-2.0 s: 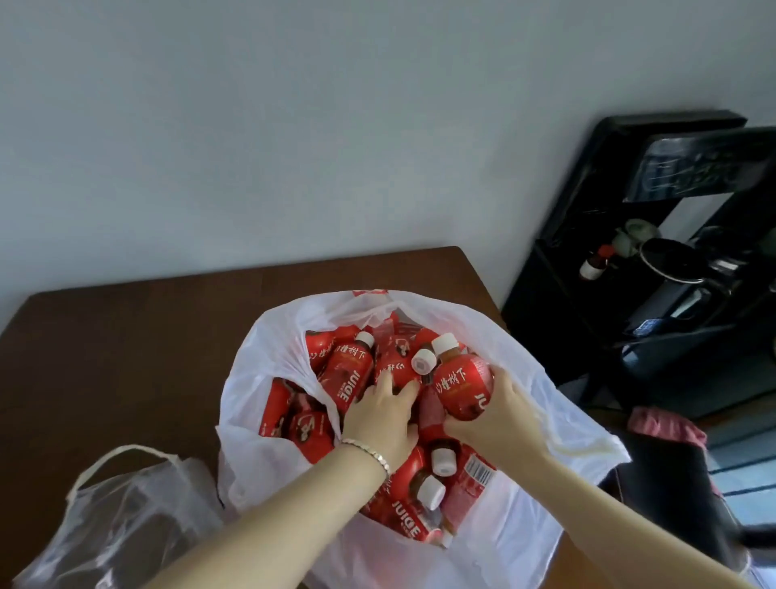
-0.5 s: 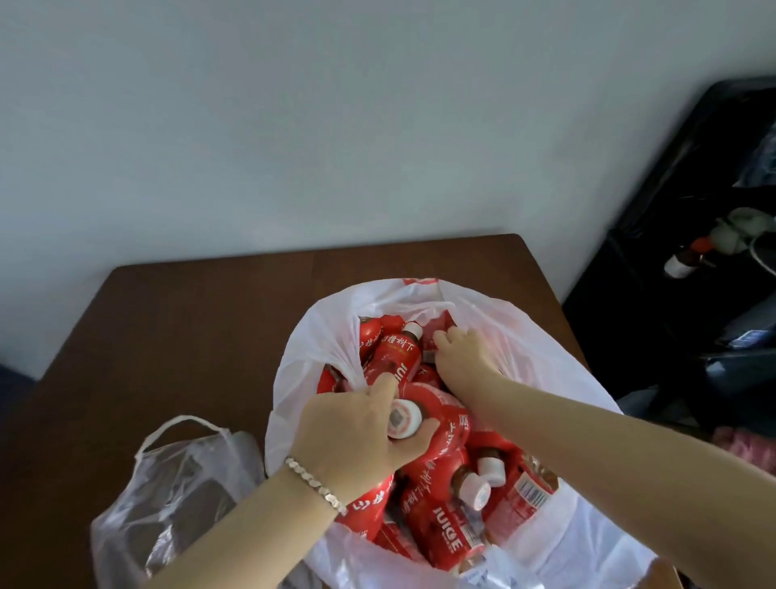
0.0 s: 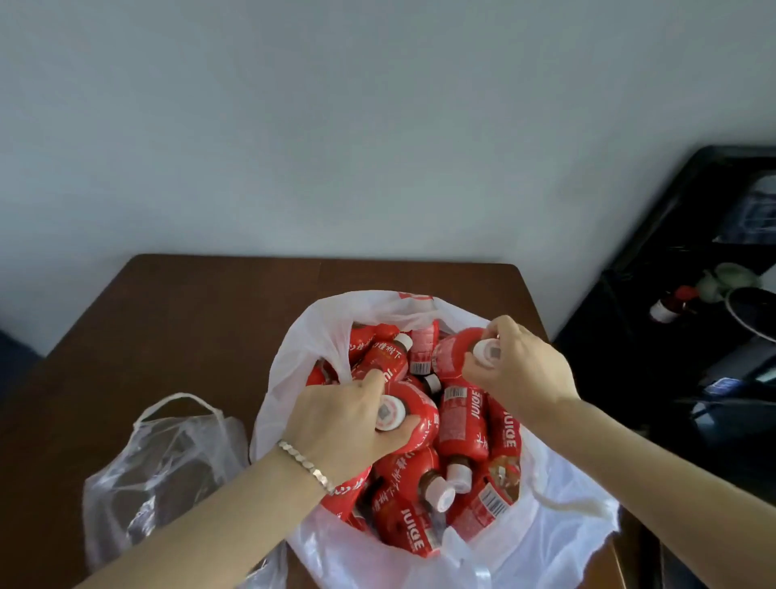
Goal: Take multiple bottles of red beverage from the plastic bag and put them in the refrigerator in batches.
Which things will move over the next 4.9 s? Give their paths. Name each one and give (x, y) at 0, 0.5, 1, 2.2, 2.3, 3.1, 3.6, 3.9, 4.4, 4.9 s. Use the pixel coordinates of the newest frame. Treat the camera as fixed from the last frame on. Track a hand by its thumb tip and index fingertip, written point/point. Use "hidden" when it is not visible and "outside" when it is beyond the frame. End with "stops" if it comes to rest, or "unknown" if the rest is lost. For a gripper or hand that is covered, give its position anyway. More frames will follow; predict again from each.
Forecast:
red juice bottle with white cap: (346, 492) (352, 528) hidden hidden hidden hidden hidden hidden hidden hidden
red juice bottle with white cap: (409, 415) (503, 510) hidden hidden hidden hidden hidden hidden hidden hidden
red juice bottle with white cap: (463, 356) (620, 547) hidden hidden hidden hidden hidden hidden hidden hidden
left hand: (425, 413)/(374, 415) (532, 491)/(456, 444) unknown
right hand: (459, 351)/(480, 339) (570, 471)/(621, 448) unknown

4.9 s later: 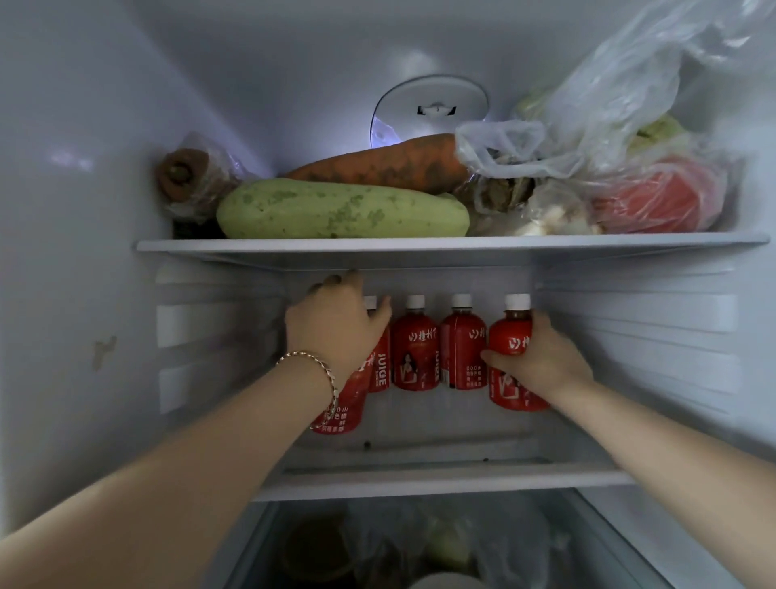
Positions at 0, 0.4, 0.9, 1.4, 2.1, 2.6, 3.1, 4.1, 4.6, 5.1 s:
red juice bottle with white cap: (343, 391) (326, 364) (302, 351) (296, 362) stops
red juice bottle with white cap: (518, 358) (505, 335) (507, 338) (510, 339) hidden hidden hidden hidden hidden hidden
left hand: (389, 285)/(356, 284) (362, 352)/(336, 303) (334, 381)/(314, 310) (320, 393)/(310, 348) unknown
right hand: (476, 352)/(517, 322) (465, 368)/(524, 309) (470, 378)/(520, 312) (440, 386)/(446, 394) unknown

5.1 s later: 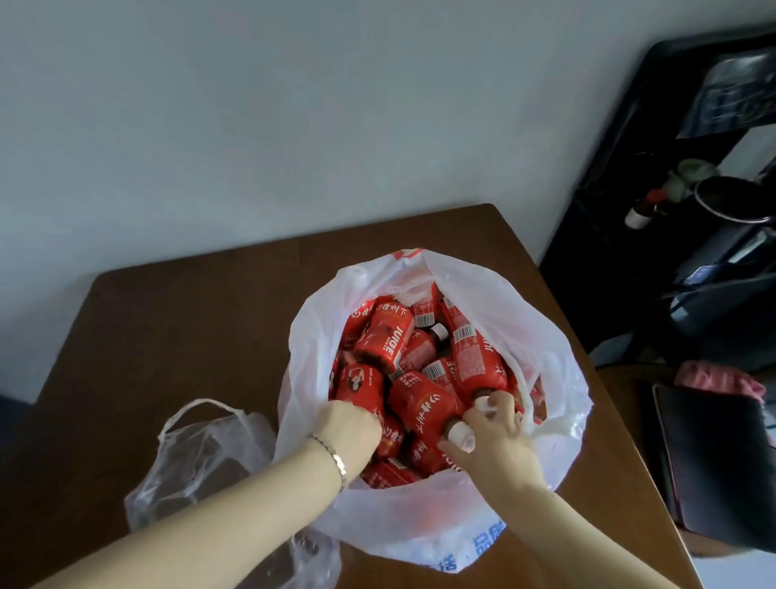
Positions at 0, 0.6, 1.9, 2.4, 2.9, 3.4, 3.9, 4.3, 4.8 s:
red juice bottle with white cap: (360, 392) (363, 401) (402, 506) (401, 513) (387, 517) hidden hidden hidden hidden
red juice bottle with white cap: (428, 410) (417, 432) (448, 466) (450, 466) (539, 489) hidden hidden hidden hidden
red juice bottle with white cap: (478, 363) (478, 363) (475, 369) (507, 398) (721, 572) hidden hidden hidden hidden
left hand: (368, 431)/(360, 422) (395, 429)/(390, 390) (468, 478)/(434, 447) (474, 483)/(440, 441) (601, 476)/(490, 427) unknown
right hand: (437, 433)/(456, 412) (406, 445)/(435, 436) (465, 420)/(459, 386) (489, 386)/(487, 361) (726, 521)/(764, 493) unknown

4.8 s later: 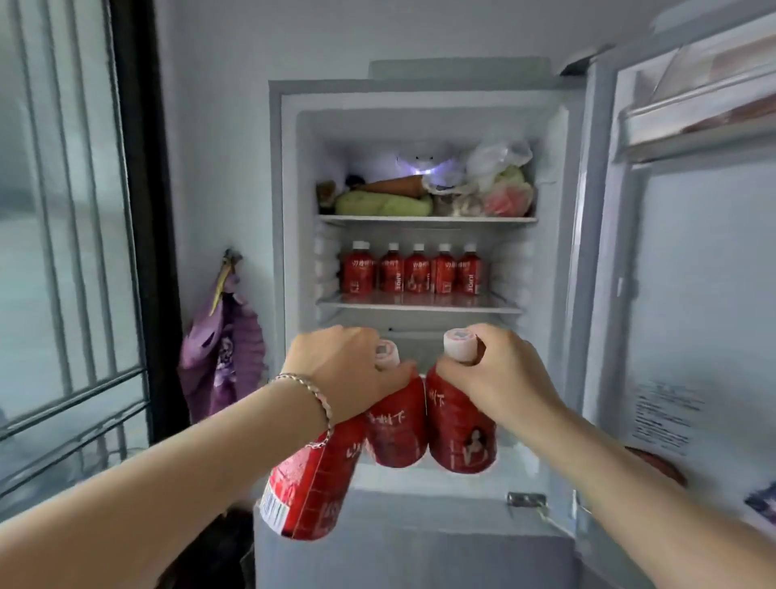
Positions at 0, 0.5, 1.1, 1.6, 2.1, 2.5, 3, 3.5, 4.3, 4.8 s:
red juice bottle with white cap: (314, 472) (368, 282) (367, 285) (379, 278) (387, 273) (385, 272) (388, 272) (386, 270) (386, 270) hidden
red juice bottle with white cap: (395, 413) (407, 257) (406, 267) (407, 275) (413, 271) (412, 271) (413, 270) (413, 270) (413, 270) hidden
red juice bottle with white cap: (461, 410) (440, 271) (439, 270) (439, 270) (439, 270) (439, 270) (439, 270) (441, 272) (425, 265) hidden
left hand: (422, 354)/(374, 360) (422, 228)/(393, 234) (423, 237)/(396, 240) (400, 232)/(390, 243) (401, 267)/(398, 246) (392, 258)/(348, 245) (398, 270)/(363, 239) (426, 285)/(417, 248) (354, 288)/(349, 297) (61, 566)/(50, 577)
right hand: (437, 361)/(456, 364) (431, 237)/(442, 235) (386, 274)/(400, 241) (388, 271)/(417, 242) (384, 284)/(406, 248) (380, 283)/(406, 250) (394, 274)/(400, 238) (429, 279)/(453, 280) (385, 316)/(382, 325) (135, 541)/(136, 545)

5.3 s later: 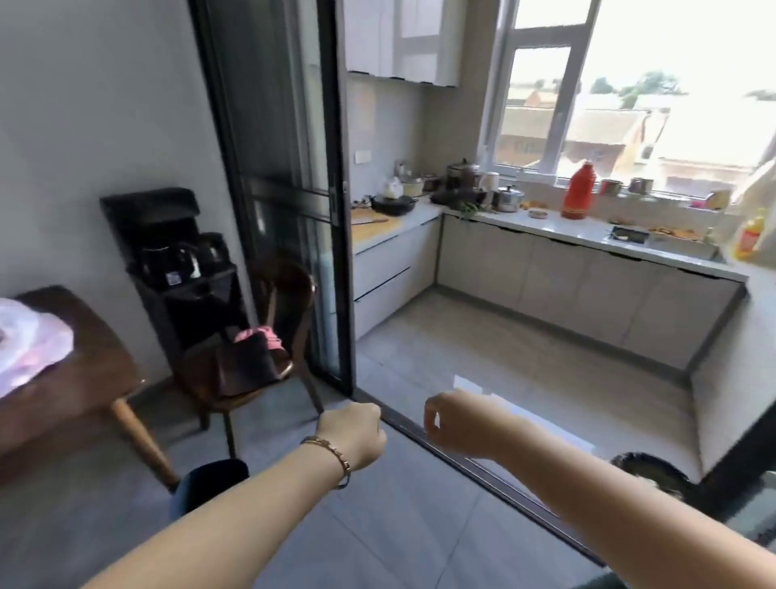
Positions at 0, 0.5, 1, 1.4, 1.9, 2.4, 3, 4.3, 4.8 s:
left hand: (379, 421)/(374, 422) outside outside outside outside outside outside outside outside
right hand: (432, 417)/(430, 420) (60, 390)/(74, 397) outside/(5, 338) outside outside outside outside outside outside

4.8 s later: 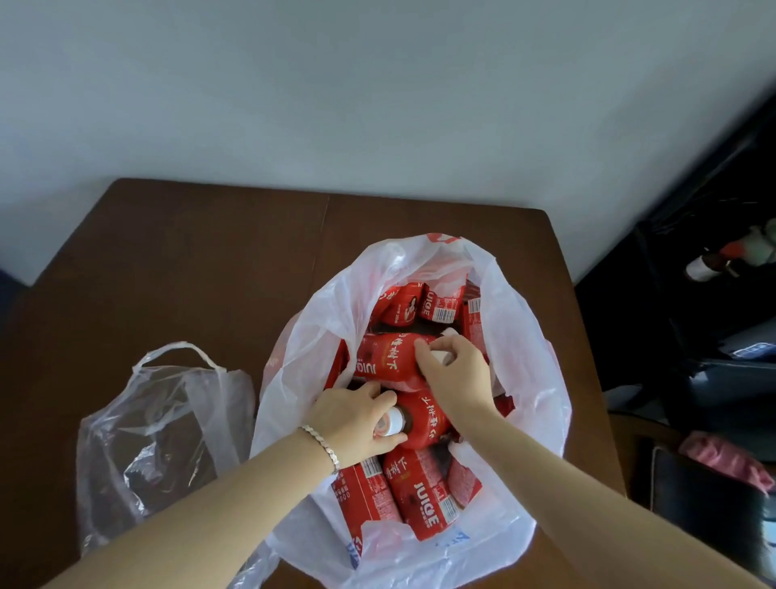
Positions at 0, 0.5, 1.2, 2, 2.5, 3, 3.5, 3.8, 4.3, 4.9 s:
red juice bottle with white cap: hidden (363, 472) outside hidden hidden hidden hidden hidden hidden hidden
red juice bottle with white cap: (416, 418) (439, 395) outside hidden hidden hidden hidden hidden hidden hidden
red juice bottle with white cap: (399, 361) (507, 378) outside hidden hidden hidden hidden hidden hidden hidden
left hand: (409, 457)/(394, 415) (437, 399)/(405, 366) outside unknown
right hand: (416, 338)/(424, 348) (480, 380)/(503, 360) outside unknown

